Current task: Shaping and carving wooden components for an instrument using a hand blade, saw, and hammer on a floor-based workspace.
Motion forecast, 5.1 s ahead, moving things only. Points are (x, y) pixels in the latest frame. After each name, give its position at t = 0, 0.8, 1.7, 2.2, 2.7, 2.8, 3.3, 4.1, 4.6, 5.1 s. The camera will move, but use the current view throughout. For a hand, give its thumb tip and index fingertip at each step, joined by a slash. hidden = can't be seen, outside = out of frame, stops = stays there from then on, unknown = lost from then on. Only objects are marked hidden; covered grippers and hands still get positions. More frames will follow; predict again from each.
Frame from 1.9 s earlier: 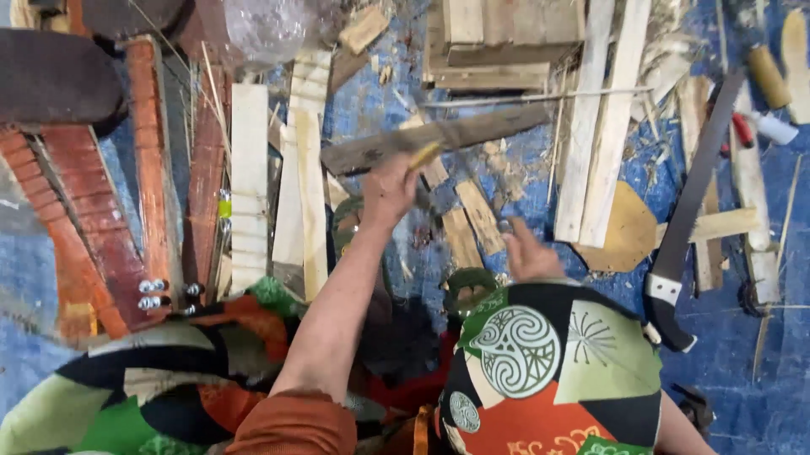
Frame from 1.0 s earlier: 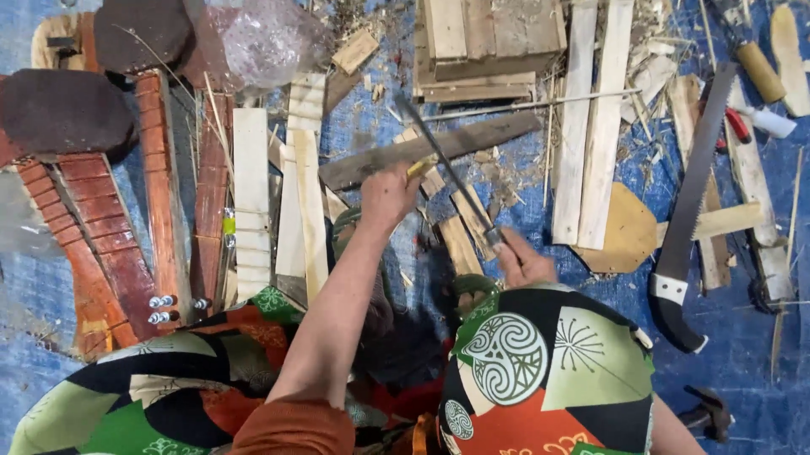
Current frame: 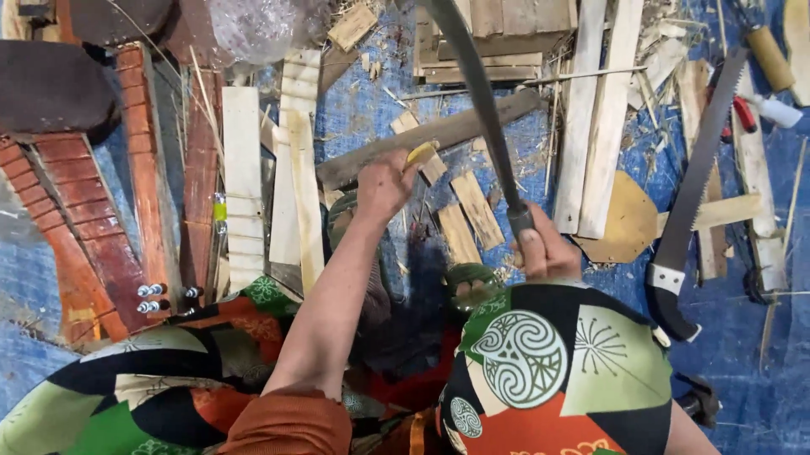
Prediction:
round yellow wooden disc: (420, 155) (355, 90) (231, 165) (230, 129) (167, 230) (121, 266) (233, 219) (237, 229) (228, 234) (319, 245)
hooked machete blade: (483, 107) (553, 226) hidden hidden (574, 252) stops
small slatted wooden stool: (487, 35) (487, 35) (487, 35) (487, 35) (487, 35) (487, 35) (487, 35) outside outside (443, 24)
dark weathered wooden plank: (430, 138) (430, 138) (430, 138) (430, 138) (430, 138) (430, 138) (411, 176) (426, 200) stops
left hand: (416, 162)/(405, 169) (351, 80)/(346, 47) (207, 138)/(207, 99) (196, 94)/(196, 54) (48, 285)/outside outside (144, 235)/(158, 194) (170, 232)/(177, 179) (170, 242)/(180, 183) (332, 222)/(321, 200)
right hand: (526, 227)/(525, 202) (584, 245)/(571, 251) unknown

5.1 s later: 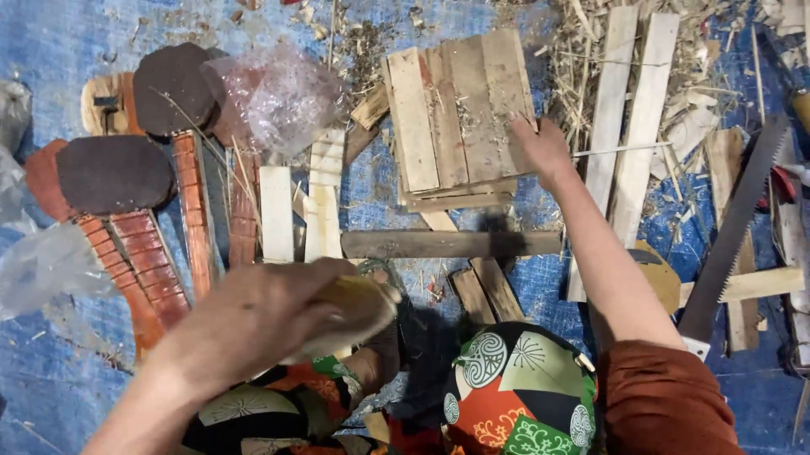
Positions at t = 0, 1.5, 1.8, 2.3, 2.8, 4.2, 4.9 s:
round yellow wooden disc: (348, 313) (323, 300) (404, 255) (451, 164) (452, 170) (459, 151) (458, 152)
hand saw with black handle: (732, 234) (717, 250) (710, 254) (668, 214) (514, 86) (515, 177) (511, 177)
small slatted wooden stool: (458, 116) (492, 158) (492, 158) (492, 158) (466, 161) (471, 153) (471, 153)
left hand: (347, 319)/(342, 299) (323, 282)/(319, 232) (422, 221)/(433, 190) (435, 115)/(421, 84) (383, 150)/(373, 157) (495, 133)/(478, 98) (493, 138)/(477, 102)
right hand: (517, 119)/(538, 124) (692, 370)/(722, 355) (682, 374)/(727, 356) (648, 370)/(659, 349) (536, 212)/(541, 215) (551, 317)/(585, 291) (558, 309)/(577, 282)

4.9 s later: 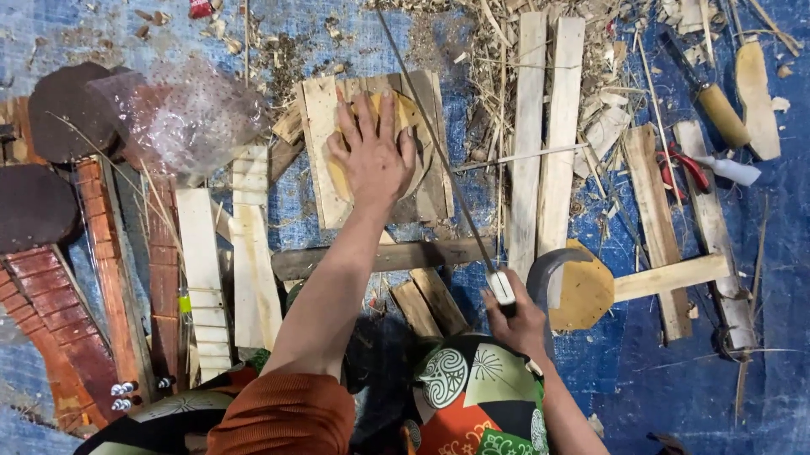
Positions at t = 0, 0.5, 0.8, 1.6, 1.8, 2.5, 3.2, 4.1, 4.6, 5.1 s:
hand saw with black handle: (445, 164) (435, 137) (446, 154) (454, 192) (434, 146) (452, 183) (453, 187) (461, 179) (461, 189) (452, 174)
right hand: (484, 295)/(500, 267) (470, 252)/(488, 222) (477, 279)/(498, 253) (494, 325)/(506, 289) (471, 265)/(487, 236) (494, 310)/(506, 278) (501, 337)/(509, 298) (499, 330)/(515, 295) (503, 331)/(517, 301) (496, 314)/(511, 285)

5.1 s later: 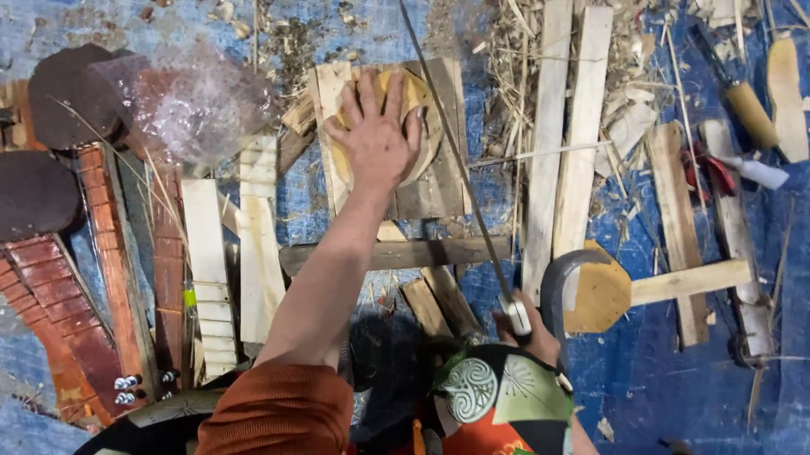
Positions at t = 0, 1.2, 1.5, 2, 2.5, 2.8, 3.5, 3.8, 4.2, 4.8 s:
hand saw with black handle: (461, 171) (445, 142) (454, 140) (449, 140) (443, 135) (459, 181) (445, 135) (458, 174) (459, 196) (459, 174)
left hand: (415, 112)/(398, 72) (415, 109)/(394, 69) (416, 110)/(397, 71) (416, 108)/(393, 69) (413, 110)/(392, 68) (415, 111)/(395, 72) (415, 114)/(397, 72) (418, 111)/(400, 73) (419, 115)/(402, 75) (411, 103)/(383, 62)
right hand: (500, 320)/(517, 291) (482, 273)/(501, 248) (486, 265)/(498, 238) (477, 253)/(495, 225) (473, 248)/(490, 217) (495, 315)/(512, 285) (477, 256)/(492, 226) (497, 312)/(511, 283) (498, 326)/(505, 289) (501, 312)/(516, 283)

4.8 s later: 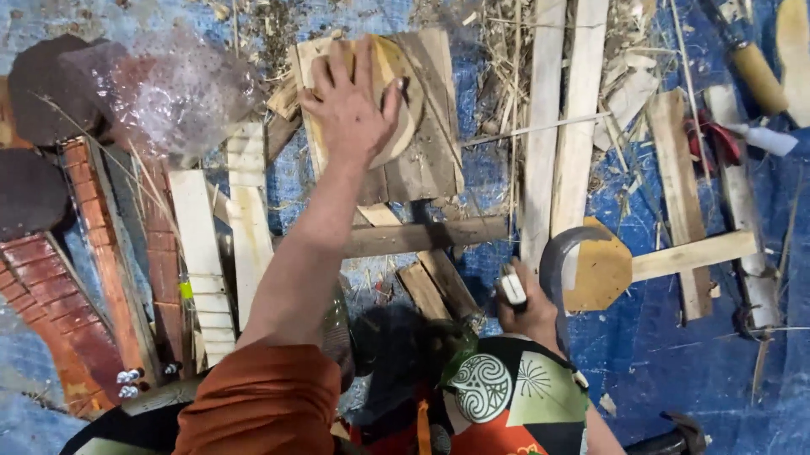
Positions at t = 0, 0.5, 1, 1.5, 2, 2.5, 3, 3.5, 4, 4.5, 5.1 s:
hand saw with black handle: (453, 154) (451, 159) (447, 138) (441, 130) (442, 108) (455, 141) (453, 144) (445, 139) (436, 130) (449, 132) (464, 146)
left hand: (397, 80)/(365, 36) (389, 80)/(365, 38) (396, 80)/(380, 41) (401, 75)/(379, 46) (404, 68)/(381, 40) (399, 69)/(376, 41) stops
right hand: (502, 296)/(517, 266) (500, 313)/(512, 283) (477, 254)/(494, 220) (471, 244)/(486, 211) (465, 221)/(481, 186) (481, 264)/(500, 233) (482, 274)/(498, 242) (477, 256)/(494, 224) (470, 247)/(487, 214) (468, 247)/(491, 216) (485, 272)/(503, 243)

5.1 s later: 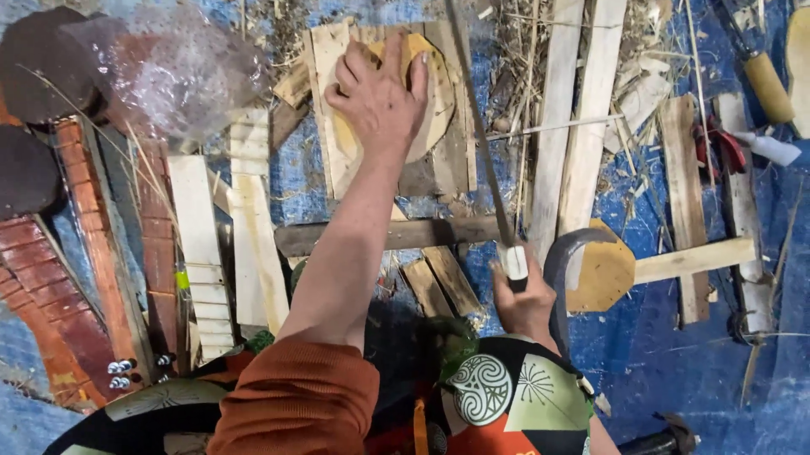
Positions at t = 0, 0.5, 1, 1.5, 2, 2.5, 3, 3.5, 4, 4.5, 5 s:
hand saw with black handle: (481, 142) (475, 165) (473, 161) (475, 166) (466, 128) (465, 122) (464, 134) (461, 134) (456, 117) (459, 132) (456, 121)
left hand: (421, 57)/(395, 31) (417, 56)/(389, 29) (417, 52)/(388, 25) (417, 48)/(392, 22) (424, 55)/(397, 27) (427, 52)/(401, 24) (421, 51)/(403, 24) (428, 73)/(405, 23) (424, 73)/(398, 20) (422, 69)/(395, 19) (428, 77)/(404, 29)
right hand: (496, 271)/(516, 243) (501, 307)/(521, 283) (501, 302)/(519, 275) (507, 313)/(521, 274) (481, 248)/(499, 216) (481, 242)/(505, 211) (483, 263)/(504, 235) (483, 261)/(499, 235) (482, 253)/(501, 220) (487, 266)/(506, 236) (483, 249)/(502, 217)

